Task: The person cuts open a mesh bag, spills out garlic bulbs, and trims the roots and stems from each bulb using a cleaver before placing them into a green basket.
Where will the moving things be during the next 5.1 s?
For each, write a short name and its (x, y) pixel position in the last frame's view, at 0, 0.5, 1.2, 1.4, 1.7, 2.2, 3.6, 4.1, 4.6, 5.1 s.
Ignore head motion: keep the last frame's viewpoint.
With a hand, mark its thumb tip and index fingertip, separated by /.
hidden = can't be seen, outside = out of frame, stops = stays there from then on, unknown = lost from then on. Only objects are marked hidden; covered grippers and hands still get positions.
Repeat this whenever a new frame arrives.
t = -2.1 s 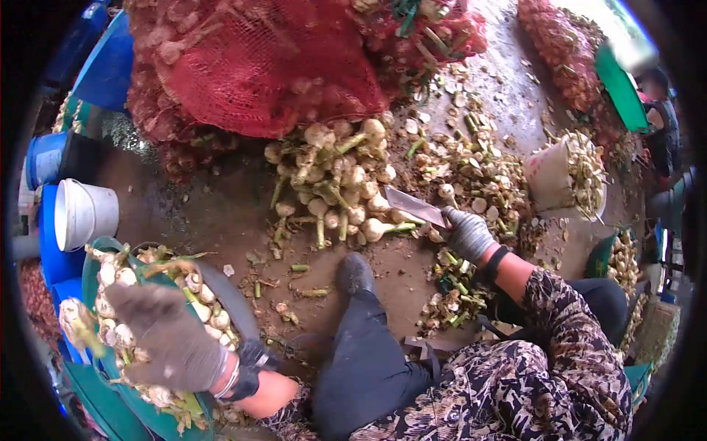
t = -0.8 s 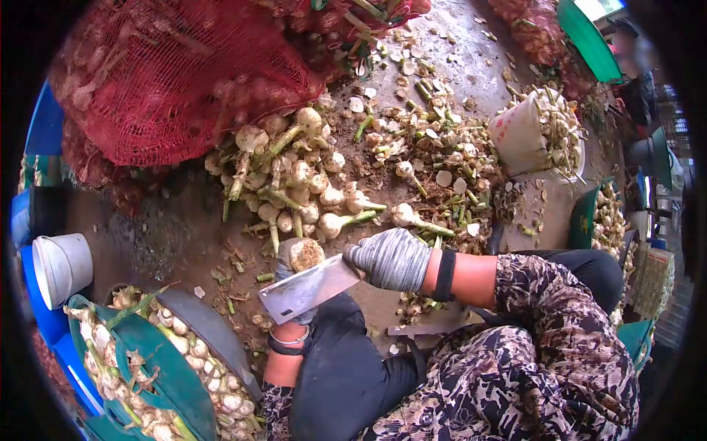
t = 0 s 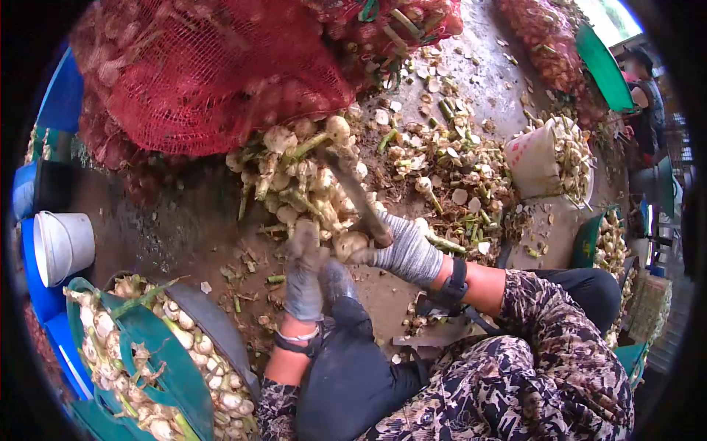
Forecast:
steel cleaver: (358, 196) (377, 215) (358, 224) (334, 240) (334, 278) (344, 287) (390, 218) (358, 238) (333, 280) (396, 204)
garlic bulb with brown roots: (349, 245) (311, 282) hidden hidden hidden hidden hidden hidden hidden hidden
garlic bulb with green stem: (286, 214) (286, 214) (288, 219) (295, 235) (308, 257) (326, 264) (140, 380) (138, 403) hidden hidden
garlic bulb with root tuft: hidden hidden hidden hidden (306, 232) (306, 232) (306, 232) (303, 232) (326, 254) (330, 266)
left hand: (331, 242)/(312, 220) (291, 268)/(287, 252) (292, 228)/(277, 219) (302, 249)/(295, 233) (324, 276)/(320, 254) (344, 285)/(338, 264) (148, 366)/(134, 329) (310, 236)/(295, 216) (337, 271)/(326, 250) (361, 273)/(334, 247)
right hand: (350, 256)/(354, 220) (416, 234)/(414, 227) (390, 243)/(395, 231) (383, 249)/(381, 238) (389, 269)/(387, 262) (394, 265)/(390, 258) (425, 238)/(424, 236) (396, 256)/(398, 243) (383, 271)/(382, 265) (419, 229)/(421, 223)

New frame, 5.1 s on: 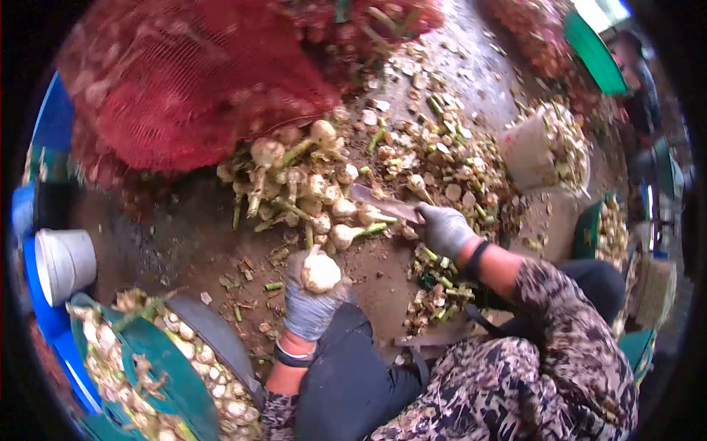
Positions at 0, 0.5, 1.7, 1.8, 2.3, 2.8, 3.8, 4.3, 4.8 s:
steel cleaver: (387, 204) (324, 296) (332, 267) (347, 252) (370, 217) (350, 240) (377, 222) (316, 275) (385, 222)
garlic bulb with root tuft: (320, 271) (323, 264) (339, 283) (336, 271) hidden hidden hidden hidden hidden
white garlic bulb: hidden hidden hidden hidden (288, 219) (295, 236) (326, 271) (328, 284) (119, 436)
left hand: (352, 277)/(322, 252) (340, 283)/(329, 257) (352, 268)/(348, 252) (348, 272)/(343, 261) (265, 240)/(256, 221) (304, 241)/(282, 220) (357, 279)/(318, 246) (329, 269)/(333, 256) (131, 403)/(104, 350)
right hand: (412, 229)/(414, 222) (379, 277)/(376, 268) (380, 272)/(376, 247) (394, 259)/(391, 243) (398, 244)/(402, 236) (387, 256)/(385, 242) (385, 240)/(383, 230) (359, 279)/(351, 252) (412, 244)/(414, 238)

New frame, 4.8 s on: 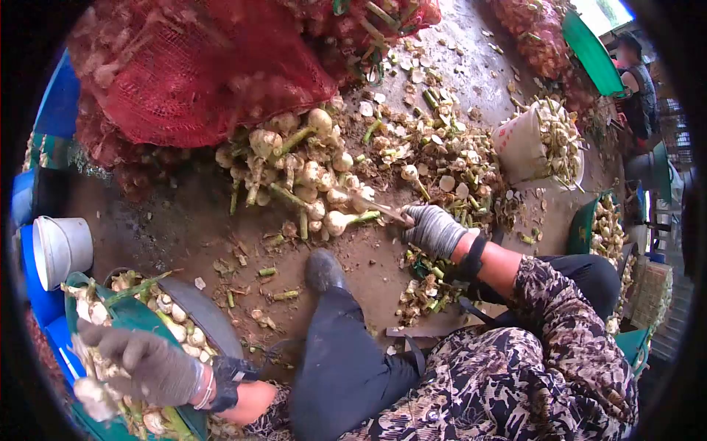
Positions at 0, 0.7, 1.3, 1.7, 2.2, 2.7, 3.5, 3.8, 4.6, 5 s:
steel cleaver: (378, 207) (376, 211) (430, 201) (442, 181) (404, 190) (394, 205) (353, 190) (325, 259) (387, 185) (374, 213)
small garlic bulb: hidden (307, 238) (580, 135) hidden hidden hidden hidden hidden hidden hidden
large garlic bulb with green stem: (335, 223) (335, 223) (335, 223) (335, 223) (341, 222) (359, 253) (325, 221) (327, 231) (153, 293) (75, 358)
left hand: (115, 369)/(92, 313) (319, 243)/(308, 231) (572, 143)/(573, 131) (443, 132)/(443, 121) (355, 226)/(348, 213) (368, 242)/(364, 230) (342, 242)/(341, 216) (331, 252)/(321, 225) (175, 319)/(164, 269) (296, 240)/(294, 214)
right hand: (403, 229)/(405, 223) (412, 234)/(414, 225) (436, 215)/(435, 207) (448, 202)/(448, 199) (424, 215)/(428, 210) (409, 225)/(414, 214) (361, 225)/(369, 221) (384, 243)/(380, 232) (420, 198)/(423, 191) (410, 227)/(408, 216)

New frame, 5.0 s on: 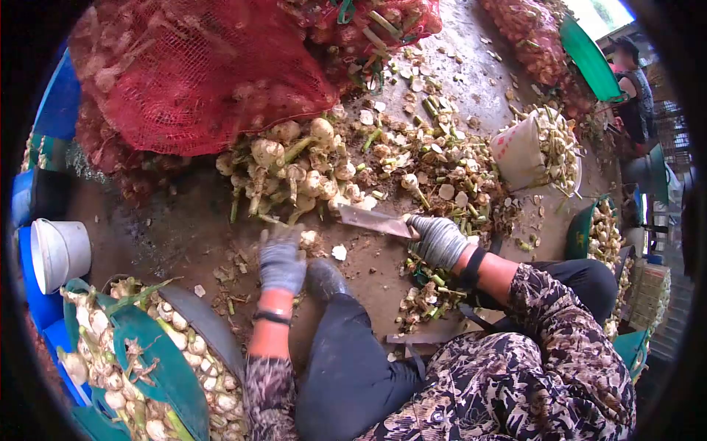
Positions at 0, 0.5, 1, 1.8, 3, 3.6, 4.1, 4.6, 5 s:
steel cleaver: (376, 222) (334, 257) (340, 275) (340, 269) (364, 177) (436, 177) (412, 166) (365, 204) (357, 253)
garlic bulb with long roots: (306, 238) (311, 237) (327, 250) (331, 256) (348, 238) (175, 346) hidden hidden hidden
small garlic bulb with stem: (409, 182) (409, 182) (409, 182) (409, 182) (409, 182) (409, 182) (410, 183) (363, 218) (352, 229)
left hand: (298, 249)/(296, 222) (317, 248)/(319, 233) (335, 264)/(334, 242) (346, 265)/(344, 248) (317, 236)/(312, 223) (213, 302)/(218, 276) (283, 233)/(291, 216) (370, 223)/(362, 203) (365, 244)/(359, 225)
right hand: (412, 235)/(410, 225) (385, 253)/(382, 245) (395, 262)/(393, 256) (397, 252)/(394, 246) (355, 239)/(355, 220) (444, 205)/(444, 197) (415, 195)/(423, 189) (377, 238)/(383, 226) (414, 249)/(410, 238)

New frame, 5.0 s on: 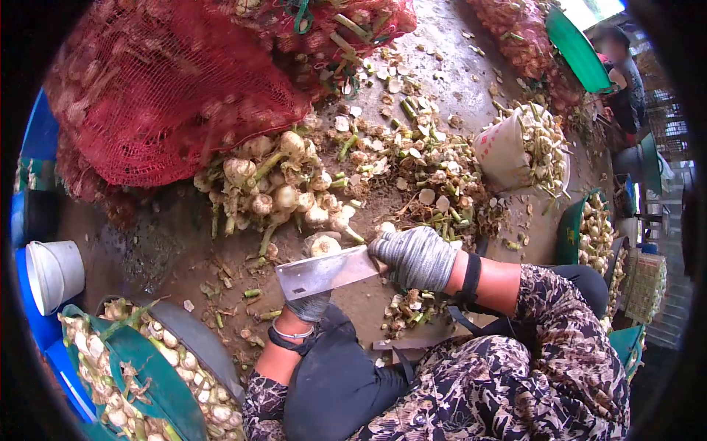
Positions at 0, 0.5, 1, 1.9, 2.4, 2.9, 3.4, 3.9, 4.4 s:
steel cleaver: (328, 272) (348, 220) (316, 291) (327, 191) (365, 215) (380, 224) (337, 225) (321, 281) (326, 289)
small garlic bulb with stem: (324, 247) (328, 270) (321, 260) (324, 248) (274, 267) hidden hidden hidden hidden
garlic bulb with long stem: (386, 229) (386, 229) (386, 229) (386, 229) (386, 229) (382, 237) (311, 237) (310, 249) (318, 260)
left hand: (337, 262)/(331, 242) (337, 274)/(334, 255) (331, 283)/(326, 256) (314, 259)/(305, 238) (284, 268)/(284, 260) (206, 285)/(205, 250) (332, 248)/(333, 230) (323, 271)/(316, 250) (328, 279)/(331, 261)
right hand: (386, 266)/(382, 255) (393, 234)/(390, 227) (377, 275)/(372, 267) (324, 249)/(332, 250) (400, 233)/(401, 225) (406, 247)/(409, 234) (353, 260)/(354, 240) (386, 268)/(375, 254) (380, 263)/(374, 256)

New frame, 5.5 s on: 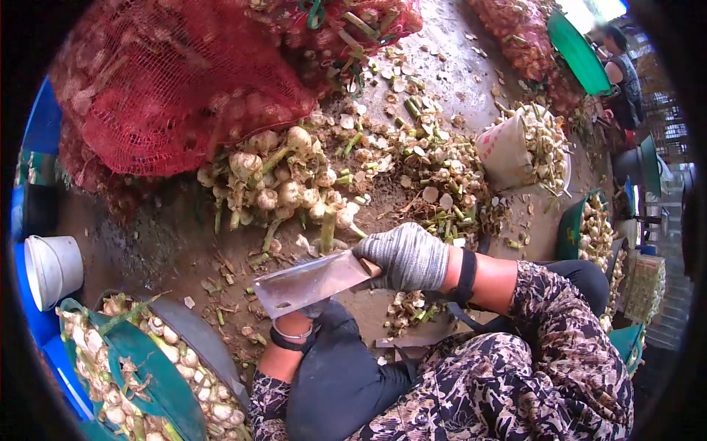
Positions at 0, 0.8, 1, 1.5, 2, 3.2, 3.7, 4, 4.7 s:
steel cleaver: (314, 282) (382, 208) (386, 203) (379, 211) (366, 164) (330, 270) (378, 200) (367, 214) (338, 208)
garlic bulb with pale stem: (344, 218) (346, 217) (337, 218) (335, 241) (327, 228) (320, 250) (79, 402) hidden hidden
left hand: (330, 271)/(334, 253) (354, 220)/(360, 210) (347, 222)/(347, 213) (347, 232)/(343, 222) (329, 240)/(318, 210) (343, 278)/(333, 252) (135, 343)/(130, 289) (276, 207)/(247, 195) (284, 204)/(252, 197)
right hand: (366, 281)/(359, 253) (397, 233)/(405, 228) (403, 230)/(410, 224) (402, 231)/(403, 222) (355, 213)/(360, 226) (385, 237)/(379, 230) (404, 221)/(408, 213) (397, 231)/(398, 222) (348, 253)/(361, 253)

